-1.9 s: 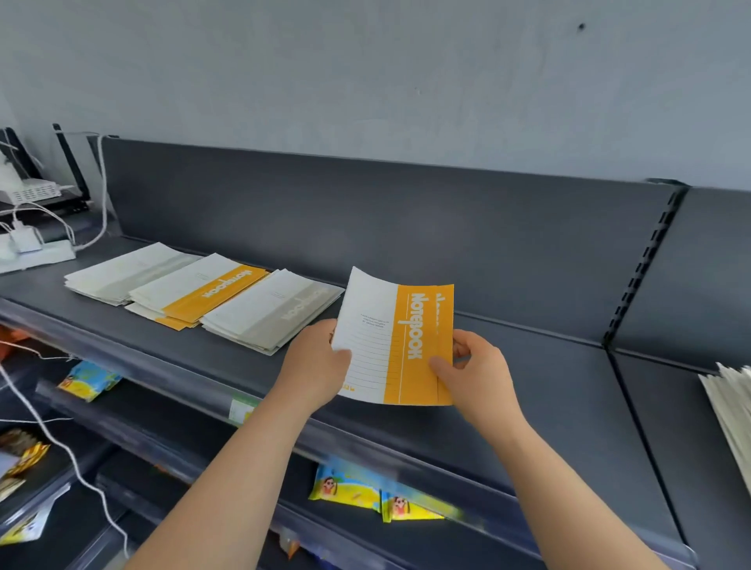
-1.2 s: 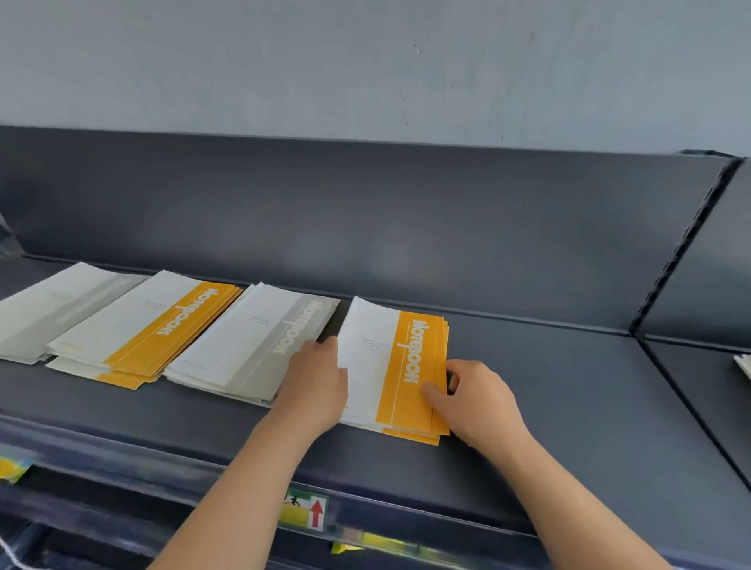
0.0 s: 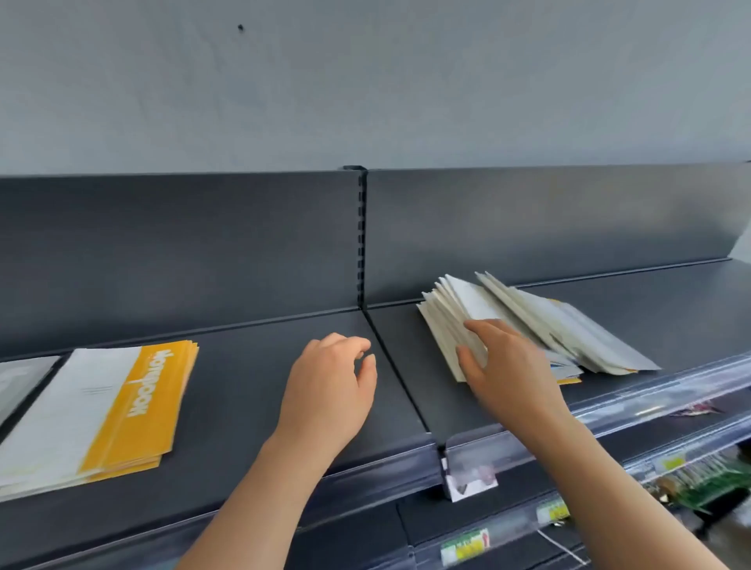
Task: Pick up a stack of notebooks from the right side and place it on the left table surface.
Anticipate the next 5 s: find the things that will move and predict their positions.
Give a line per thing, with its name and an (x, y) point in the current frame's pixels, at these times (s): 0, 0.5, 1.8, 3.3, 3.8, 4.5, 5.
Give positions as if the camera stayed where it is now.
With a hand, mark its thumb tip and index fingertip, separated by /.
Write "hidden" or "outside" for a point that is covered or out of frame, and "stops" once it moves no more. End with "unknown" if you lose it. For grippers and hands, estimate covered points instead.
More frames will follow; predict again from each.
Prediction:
grey and white notebook: hidden (568, 317) (574, 320) (573, 333) (558, 335) (527, 299) (348, 348)
stack of orange and white notebooks: hidden hidden (547, 346) (555, 346) (548, 346) (515, 296) (368, 316)
left hand: (367, 346)/(372, 335) (512, 312)/(506, 300) (548, 301)/(546, 307) (540, 322)/(534, 313) (542, 322)/(539, 312) (502, 299)/(510, 275) (310, 369)/(316, 337)
right hand: (462, 342)/(463, 318) (596, 323)/(584, 313) (603, 334)/(590, 338) (595, 328)/(575, 317) (586, 338)/(571, 328) (546, 290)/(539, 267) (393, 327)/(378, 299)

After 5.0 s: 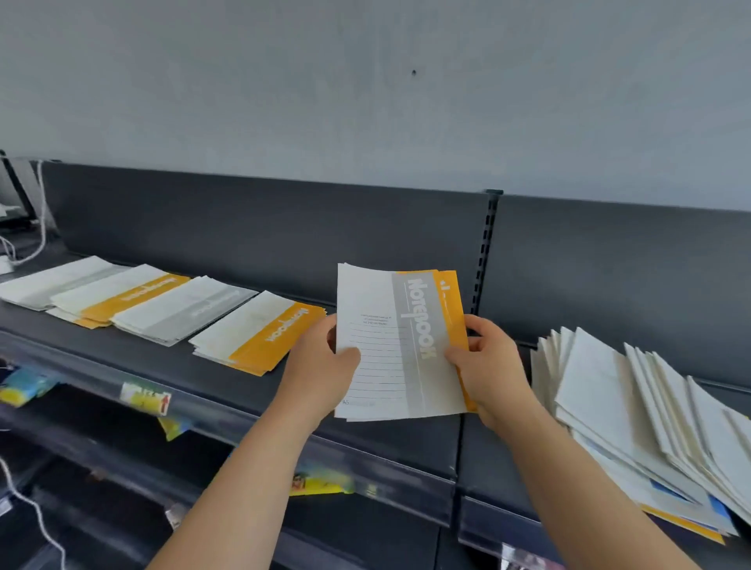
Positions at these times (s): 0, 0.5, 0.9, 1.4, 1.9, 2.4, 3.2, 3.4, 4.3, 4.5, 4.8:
grey and white notebook: (393, 344) (281, 336) (262, 323) (268, 333) (271, 330) (264, 310) (134, 284) (108, 283) (97, 288) stops
stack of orange and white notebooks: (453, 335) (331, 337) (306, 332) (304, 343) (303, 351) (296, 332) stops
left hand: (352, 346)/(367, 324) (215, 325)/(218, 314) (205, 301)/(214, 297) (212, 305)/(224, 302) (208, 307)/(221, 301) (201, 293)/(209, 280) (55, 271)/(69, 260) (29, 271)/(40, 267) (34, 265)/(47, 261) (53, 263)/(65, 264) (93, 274)/(107, 274)
right hand: (453, 347)/(450, 316) (315, 336)/(327, 317) (292, 333)/(303, 318) (288, 340)/(296, 340) (283, 334)/(292, 328) (269, 318)/(285, 307) (110, 279)/(115, 267) (80, 277)/(90, 274) (77, 265)/(92, 261) (91, 266)/(110, 261) (124, 278)/(147, 272)

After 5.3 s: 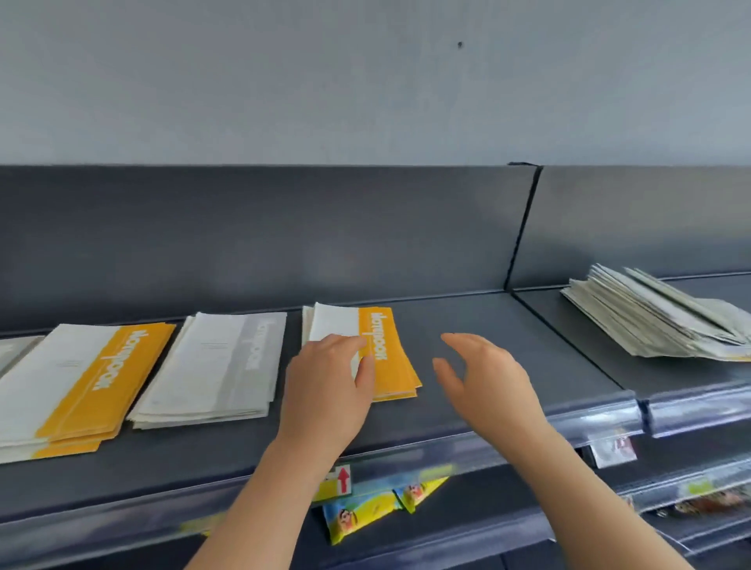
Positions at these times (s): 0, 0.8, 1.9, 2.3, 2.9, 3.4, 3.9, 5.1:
stack of grey and white notebooks: (718, 315) (718, 315) (731, 333) (731, 319) (732, 321) (733, 288) (693, 280) (302, 343)
left hand: (369, 347)/(368, 330) (616, 283)/(612, 278) (723, 309)/(703, 308) (728, 305)/(732, 305) (728, 312)/(709, 307) (713, 287)/(703, 279) (661, 298)/(645, 270) (254, 370)/(219, 342)
right hand: (437, 352)/(440, 327) (682, 297)/(681, 284) outside/(750, 329) (733, 322)/(739, 335) (728, 320)/(712, 308) (741, 301)/(725, 292) (690, 281)/(686, 263) (333, 333)/(324, 311)

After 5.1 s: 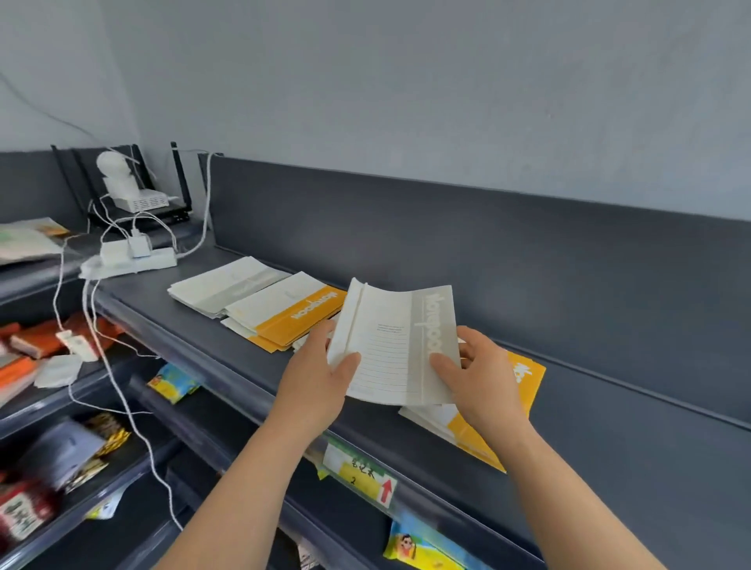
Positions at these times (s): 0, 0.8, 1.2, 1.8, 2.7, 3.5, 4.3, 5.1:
stack of grey and white notebooks: (395, 344) (251, 284) (231, 276) (230, 284) stops
left hand: (355, 347)/(345, 314) (215, 285)/(222, 269) (197, 275)/(206, 259) (195, 278)/(203, 268) (293, 295)/(312, 286) (694, 501)/(710, 476) outside outside
right hand: (437, 352)/(438, 329) (270, 289)/(280, 274) (239, 284)/(251, 273) (234, 291)/(253, 283) (330, 316)/(360, 299) outside unknown

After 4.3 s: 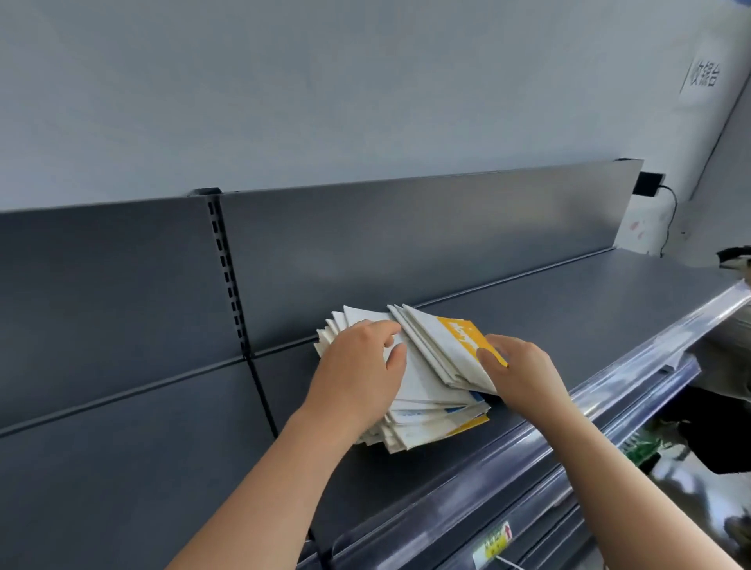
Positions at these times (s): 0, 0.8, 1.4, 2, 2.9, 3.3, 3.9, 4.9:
stack of orange and white notebooks: (458, 347) (441, 351) (426, 343) (299, 377) outside outside outside outside
left hand: (399, 336)/(401, 324) (411, 332)/(412, 341) (395, 333)/(395, 320) (244, 423)/(259, 366) outside unknown
right hand: (481, 352)/(483, 349) (484, 353)/(466, 351) (467, 339)/(459, 321) (345, 352)/(343, 308) outside outside unknown

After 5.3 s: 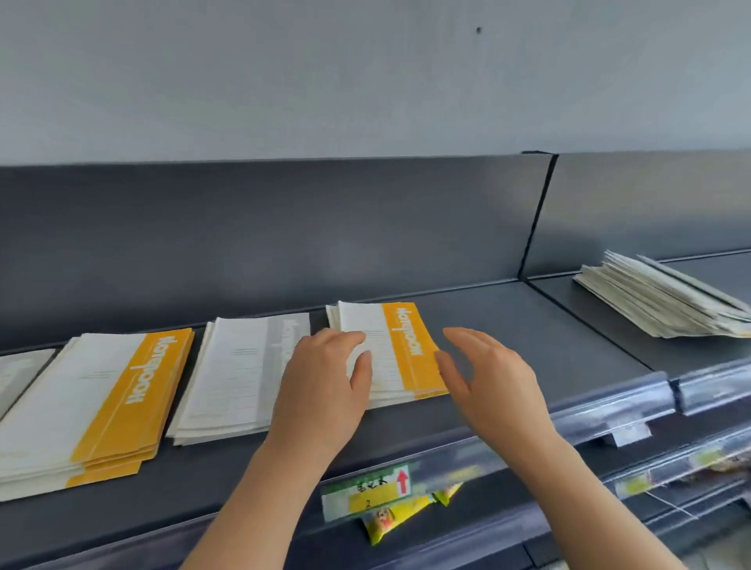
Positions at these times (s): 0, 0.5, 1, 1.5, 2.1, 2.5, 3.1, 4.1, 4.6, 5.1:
stack of grey and white notebooks: (698, 288) (698, 288) (698, 288) (698, 288) (674, 289) (661, 289) (661, 283) (634, 272) (508, 306) (353, 344)
left hand: (367, 342)/(367, 319) (583, 330)/(569, 315) (677, 277)/(669, 270) (700, 271)/(705, 278) (699, 280)/(708, 288) (705, 277)/(680, 278) (694, 277)/(692, 264) (672, 279)/(667, 249) (536, 332)/(535, 295) (348, 380)/(359, 334)
right hand: (439, 351)/(440, 333) (674, 337)/(663, 317) outside/(741, 277) (739, 297)/(729, 307) (747, 294)/(736, 298) (741, 297)/(722, 296) (738, 292)/(730, 294) (715, 267)/(703, 242) (585, 306)/(572, 274) (418, 340)/(403, 304)

